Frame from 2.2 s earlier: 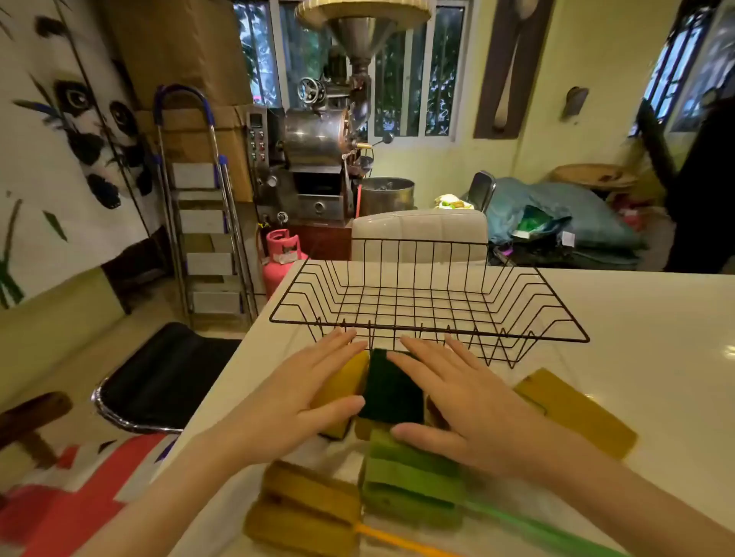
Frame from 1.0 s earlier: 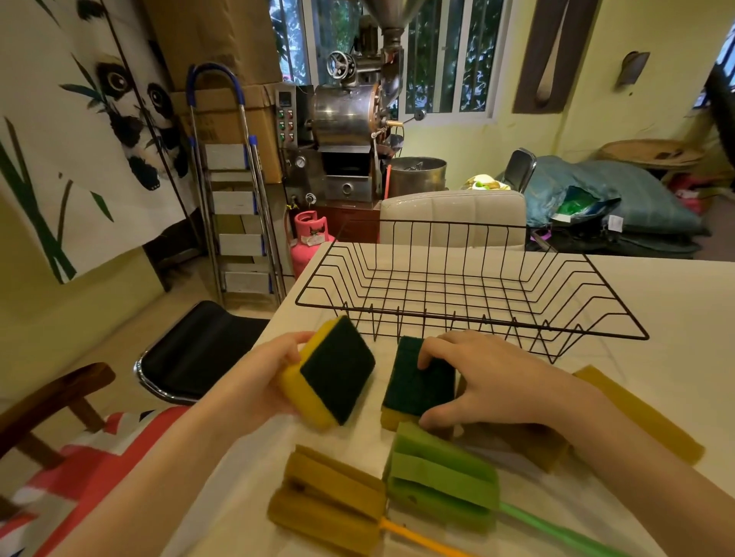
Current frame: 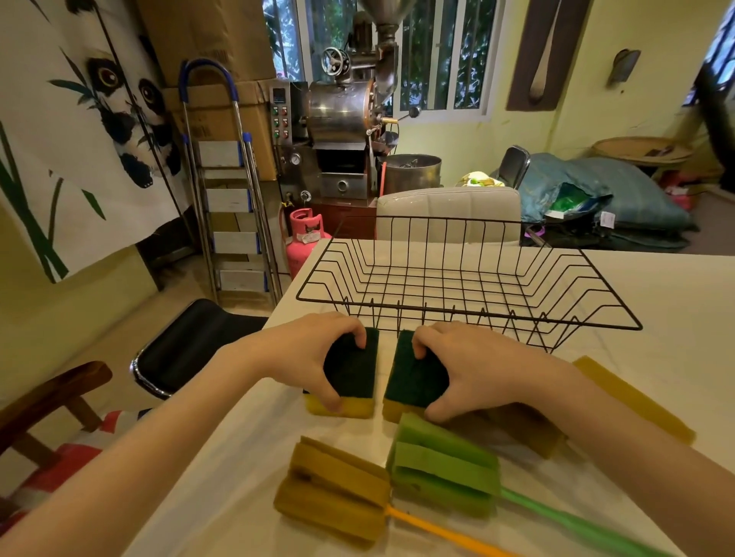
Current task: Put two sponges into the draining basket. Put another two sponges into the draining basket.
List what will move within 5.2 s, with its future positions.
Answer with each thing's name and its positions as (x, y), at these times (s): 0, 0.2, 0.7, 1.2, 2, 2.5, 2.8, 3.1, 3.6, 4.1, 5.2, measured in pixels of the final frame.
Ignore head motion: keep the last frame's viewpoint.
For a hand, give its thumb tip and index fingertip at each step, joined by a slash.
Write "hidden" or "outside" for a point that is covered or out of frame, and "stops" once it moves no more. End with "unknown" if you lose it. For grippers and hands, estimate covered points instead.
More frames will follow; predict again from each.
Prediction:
yellow sponge with green scouring pad: (346, 373) (347, 365) (359, 242) (380, 264) (380, 272) (380, 270) (376, 265) stops
yellow sponge with green scouring pad: (415, 376) (423, 368) (447, 239) (425, 260) (418, 269) (418, 268) (424, 267) (431, 266) stops
yellow sponge with green scouring pad: (527, 426) (527, 426) (527, 426) (527, 426) (527, 426) (527, 426) (527, 426) (527, 426) (511, 411) (515, 410) (512, 394)
yellow sponge with green scouring pad: (632, 402) (632, 402) (632, 402) (632, 402) (632, 402) (632, 402) (632, 402) (632, 402) (615, 412) (618, 422) (632, 421)
left hand: (348, 401)/(373, 344) (349, 397)/(374, 336) (362, 271)/(384, 210) (380, 280)/(397, 246) (379, 286)/(395, 254) (394, 282)/(397, 256) (488, 277)/(491, 243) (570, 380)/(594, 297) (551, 427)/(578, 385) (549, 426)/(582, 389) (531, 407)/(539, 390)
right hand: (419, 416)/(408, 355) (425, 397)/(417, 344) (462, 266)/(443, 221) (429, 276)/(419, 246) (419, 281)/(412, 256) (418, 283)/(413, 248) (468, 260)/(462, 231) (585, 314)/(584, 296) (594, 433)/(586, 367) (631, 403)/(623, 401) (600, 463)/(611, 402)

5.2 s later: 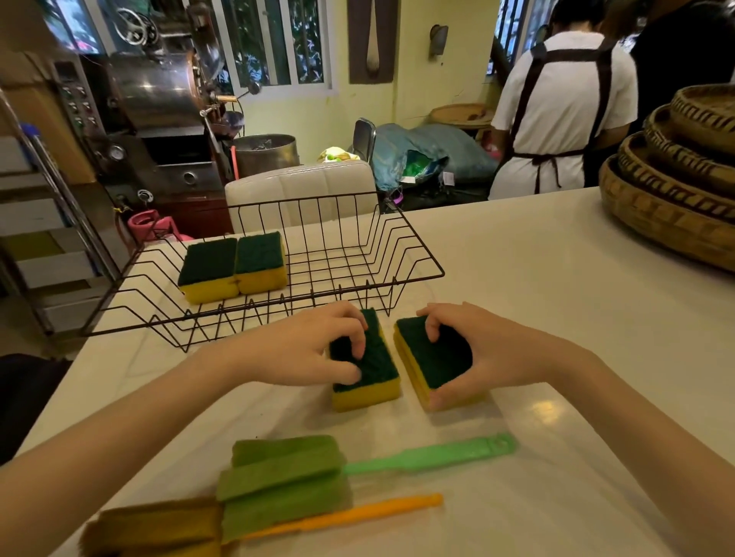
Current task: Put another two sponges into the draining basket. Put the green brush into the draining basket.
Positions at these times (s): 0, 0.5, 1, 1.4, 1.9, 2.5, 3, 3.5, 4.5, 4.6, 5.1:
yellow sponge with green scouring pad: (364, 362) (370, 357) (364, 292) (320, 204) (312, 251) (312, 257) (312, 252) stops
yellow sponge with green scouring pad: (438, 361) (438, 363) (453, 285) (375, 194) (354, 241) (354, 251) (351, 247) stops
green sponge brush: (347, 470) (347, 470) (347, 470) (347, 470) (347, 470) (347, 470) (347, 470) (347, 470) (315, 375) (300, 334) (252, 251)
left hand: (364, 374)/(371, 355) (386, 385)/(374, 345) (379, 312)/(370, 273) (329, 218)/(323, 194) (323, 259)/(318, 239) (323, 269)/(322, 251) (332, 262)/(324, 250) (350, 351)/(365, 267) (303, 410)/(310, 337) (278, 366)/(291, 294) (228, 272)/(229, 222)
right hand: (425, 404)/(429, 346) (439, 394)/(421, 342) (456, 309)/(431, 265) (373, 215)/(363, 177) (352, 252)/(341, 227) (351, 264)/(343, 238) (348, 261)/(340, 238) (360, 303)/(345, 256) (386, 384)/(376, 368) (372, 345)/(359, 326) (316, 248)/(296, 230)

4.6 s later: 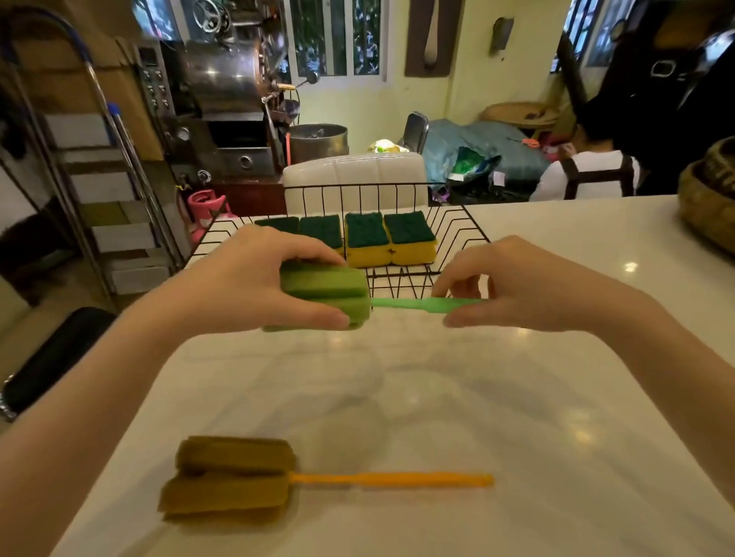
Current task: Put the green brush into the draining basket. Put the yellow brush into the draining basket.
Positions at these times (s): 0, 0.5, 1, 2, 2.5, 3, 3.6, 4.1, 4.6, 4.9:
green sponge brush: (374, 302) (322, 227) (312, 270) stops
yellow sponge brush with orange handle: (299, 478) (299, 478) (299, 478) (299, 478) (299, 478) (306, 436) (336, 214) (378, 146) (380, 153) (363, 196)
left hand: (359, 326)/(368, 265) (298, 244)/(303, 197) (290, 276)/(295, 251) (291, 256)/(300, 220) (224, 552)/(278, 393) (259, 466)/(280, 399) (281, 197)/(295, 143) (353, 203)/(348, 172) (333, 217)/(341, 209) (306, 236)/(316, 228)
right hand: (437, 322)/(424, 304) (380, 229)/(361, 211) (353, 265)/(347, 260) (317, 284)/(295, 250) (308, 481)/(284, 407) (323, 448)/(319, 439) (346, 231)/(340, 228) (365, 158)/(359, 153) (365, 182)/(361, 183) (397, 181)/(381, 122)

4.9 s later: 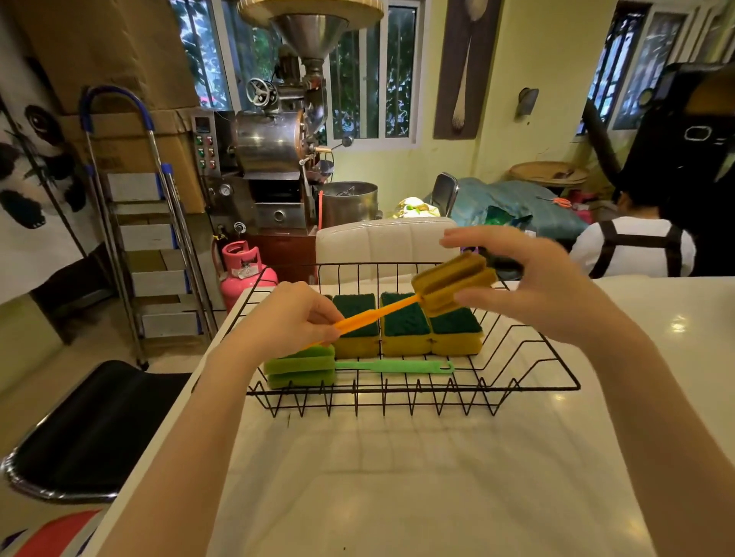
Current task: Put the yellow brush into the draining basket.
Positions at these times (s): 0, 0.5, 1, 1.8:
yellow sponge brush with orange handle: (410, 301) (419, 352) (426, 374) (415, 389)
left hand: (343, 334)/(353, 324) (360, 355)/(372, 346) (377, 379)/(390, 370) (351, 378)/(374, 375)
right hand: (452, 293)/(438, 233) (453, 368)/(431, 327) (462, 383)/(450, 355) (445, 386)/(436, 372)

